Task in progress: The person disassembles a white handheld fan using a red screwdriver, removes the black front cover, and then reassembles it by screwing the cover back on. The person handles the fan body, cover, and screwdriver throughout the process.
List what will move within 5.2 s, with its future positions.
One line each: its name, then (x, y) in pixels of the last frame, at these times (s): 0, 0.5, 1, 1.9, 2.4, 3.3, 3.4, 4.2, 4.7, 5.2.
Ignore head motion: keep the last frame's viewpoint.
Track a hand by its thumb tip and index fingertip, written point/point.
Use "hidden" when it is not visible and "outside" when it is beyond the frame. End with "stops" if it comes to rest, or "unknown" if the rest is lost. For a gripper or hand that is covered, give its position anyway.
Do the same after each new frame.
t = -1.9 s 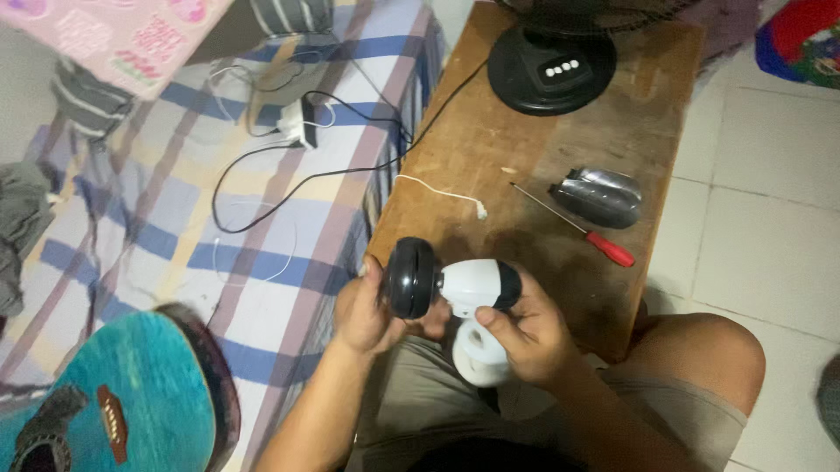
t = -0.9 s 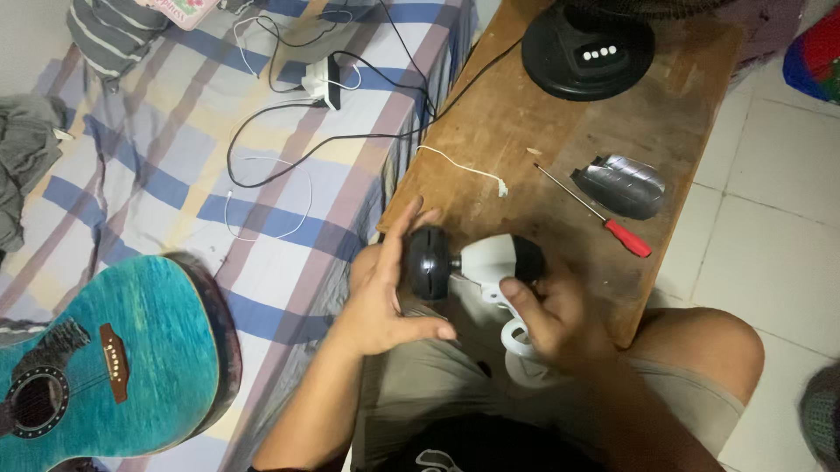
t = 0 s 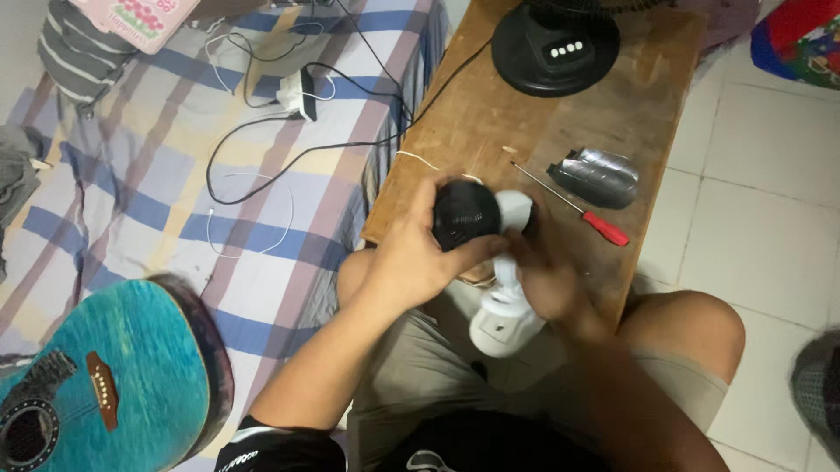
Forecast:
white clip fan with black motor head: (499, 256) (515, 247) (476, 240) (460, 234) (464, 245) (479, 264) (476, 261) (487, 262) (485, 245) (476, 248)
red-handled screwdriver: (579, 210) (579, 210) (579, 210) (571, 219) (594, 350) (627, 363) (622, 364) (638, 328) (611, 312) (588, 276)
left hand: (495, 247)/(461, 177) (493, 269)/(504, 255) (494, 261)/(495, 229) (459, 238)/(462, 211) (462, 255)/(471, 224) (485, 276)/(488, 242) (484, 270)/(486, 234) (495, 263)/(495, 233) (495, 246)/(489, 209) (490, 247)/(483, 219)
right hand: (513, 233)/(522, 190) (543, 190)/(490, 195) (523, 232)/(512, 217) (577, 224)/(578, 220) (641, 365)/(627, 358) (689, 396)/(655, 369) (687, 385)/(663, 377) (672, 358)/(650, 314) (644, 322)/(634, 337) (601, 292)/(615, 285)

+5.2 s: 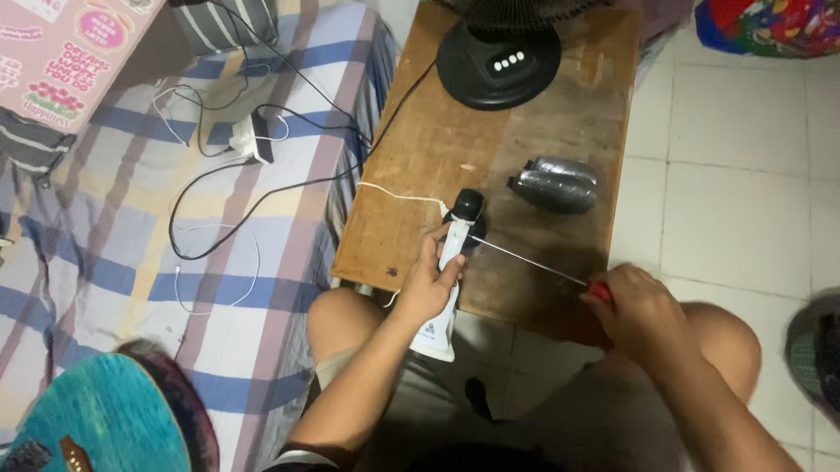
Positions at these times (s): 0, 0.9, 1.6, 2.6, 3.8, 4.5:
white clip fan with black motor head: (449, 260) (453, 252) (454, 250) (458, 248) stops
red-handled screwdriver: (571, 278) (567, 253) (572, 250) (575, 252) (573, 254) (514, 254)
left hand: (463, 258)/(452, 226) (463, 247)/(454, 219) (465, 247)/(458, 218) (467, 248)/(463, 220) stops
right hand: (586, 296)/(601, 286) (567, 255)/(575, 257) (557, 253)/(566, 252) (535, 247)/(545, 245) (526, 251)/(527, 237) (482, 225)/(476, 229)

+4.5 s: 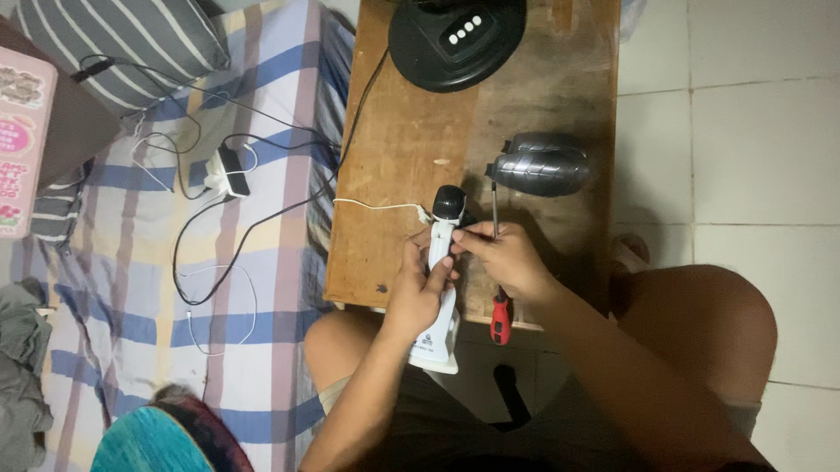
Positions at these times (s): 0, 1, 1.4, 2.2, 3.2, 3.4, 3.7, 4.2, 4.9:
white clip fan with black motor head: (438, 262) (409, 253) (416, 258) (419, 267) (422, 267) (423, 262) stops
red-handled screwdriver: (497, 262) (535, 271) (522, 329) (522, 330) (530, 303) (530, 294) (534, 289) (530, 276) (545, 274)
left hand: (449, 261)/(440, 234) (405, 234)/(405, 215) (421, 247)/(424, 222) (427, 257)/(431, 232) (432, 258)/(432, 233) (431, 254)/(431, 231) (432, 252)/(432, 228) (432, 248)/(430, 224) (438, 250)/(436, 225)
right hand: (459, 237)/(454, 240) (533, 297)/(529, 268) (541, 358)/(525, 314) (541, 352)/(524, 322) (532, 327)/(557, 304) (536, 304)/(546, 306) (532, 295)/(550, 295) (523, 280)/(539, 273) (511, 270)/(524, 261)

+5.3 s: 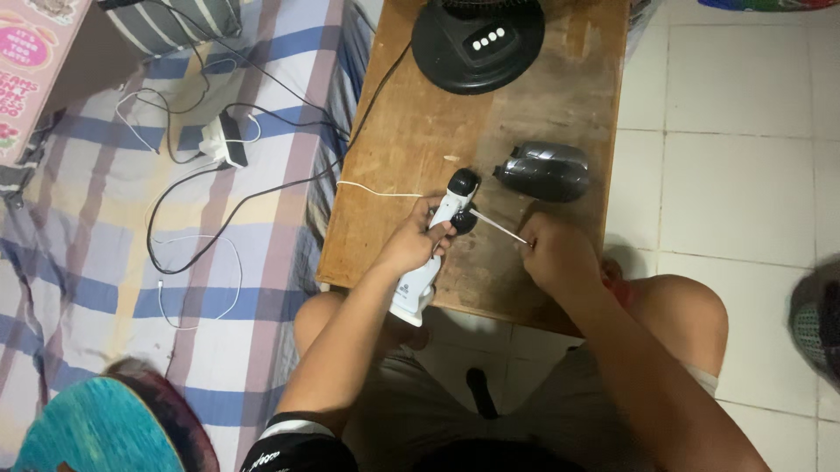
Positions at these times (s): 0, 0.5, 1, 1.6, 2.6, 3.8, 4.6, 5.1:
red-handled screwdriver: (549, 253) (497, 234) (497, 234) (495, 236) (493, 236) stops
right hand: (519, 242)/(528, 237) (471, 204)/(466, 216) (472, 213)/(473, 208) (472, 213)/(471, 215) (472, 208)/(469, 211) (473, 210)/(474, 208) stops

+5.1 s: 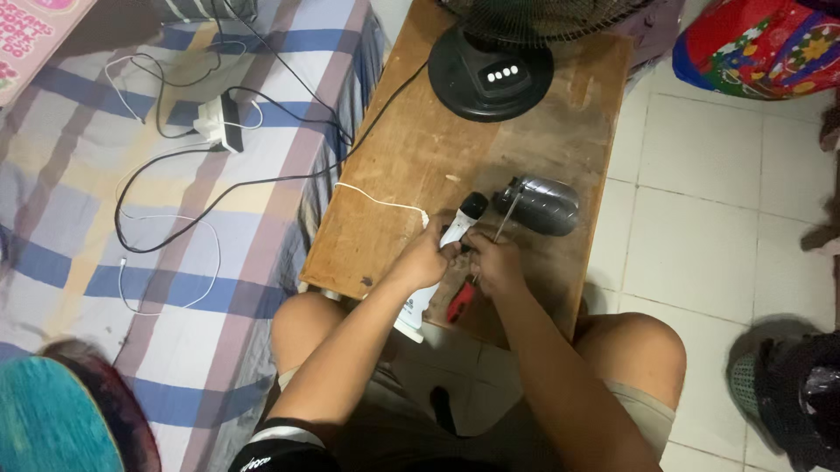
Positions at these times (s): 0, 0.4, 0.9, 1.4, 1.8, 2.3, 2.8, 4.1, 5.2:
red-handled screwdriver: (486, 254) (485, 259) (483, 256) (485, 255) (486, 262) (486, 258) (485, 263) (512, 283) (490, 247)
left hand: (458, 244)/(452, 214) (457, 246)/(449, 214) (455, 246)/(450, 220) (455, 249)/(452, 226) (455, 249)/(452, 225) (453, 249)/(448, 225) (455, 250)/(451, 227) (447, 257)/(446, 230) (444, 268)/(445, 235)
right hand: (472, 233)/(471, 230) (474, 232)/(472, 232) (470, 235)/(470, 232) (471, 236)/(472, 233) (473, 238)/(472, 234) (471, 244)/(474, 237) (469, 237)/(465, 240) (497, 243)/(500, 228) (458, 219)/(458, 207)

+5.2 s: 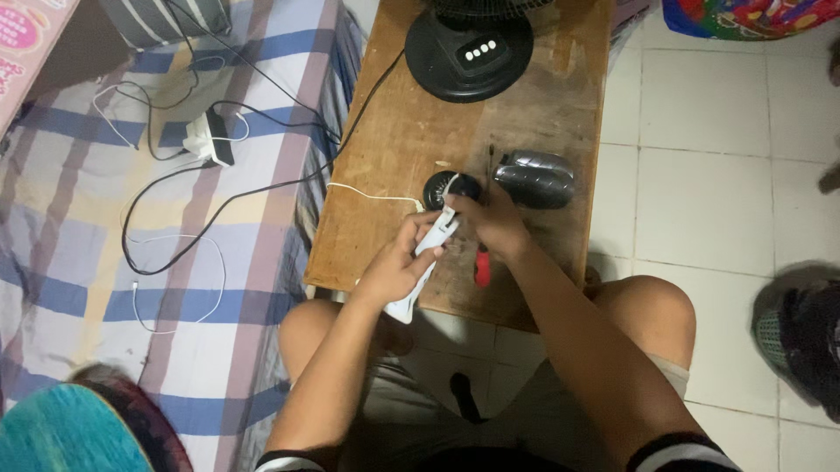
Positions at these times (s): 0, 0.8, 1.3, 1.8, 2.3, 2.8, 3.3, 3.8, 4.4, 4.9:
white clip fan with black motor head: (432, 236) (432, 234) (436, 232) (430, 229) (434, 223) (445, 256) (448, 282) (438, 292) (435, 295) (415, 247)
red-handled screwdriver: (486, 223) (482, 229) (484, 232) (512, 246) (592, 280) (554, 277) (544, 271) (506, 262) (535, 235) (491, 198)
left hand: (440, 250)/(438, 216) (435, 239)/(424, 218) (437, 235)/(422, 212) (428, 204)/(419, 188) (424, 184)/(413, 179) (419, 210)/(429, 207) (411, 233)/(425, 227) (400, 255)/(418, 242) (412, 263)/(430, 256) (398, 216)/(408, 212)
right hand: (450, 198)/(450, 186) (444, 203)/(459, 192) (451, 197)/(449, 204) (486, 195)/(485, 182) (562, 285)/(551, 283) (535, 294)/(514, 268) (515, 286)/(503, 269) (482, 300)/(472, 251) (518, 262)/(499, 244) (461, 203)/(460, 189)

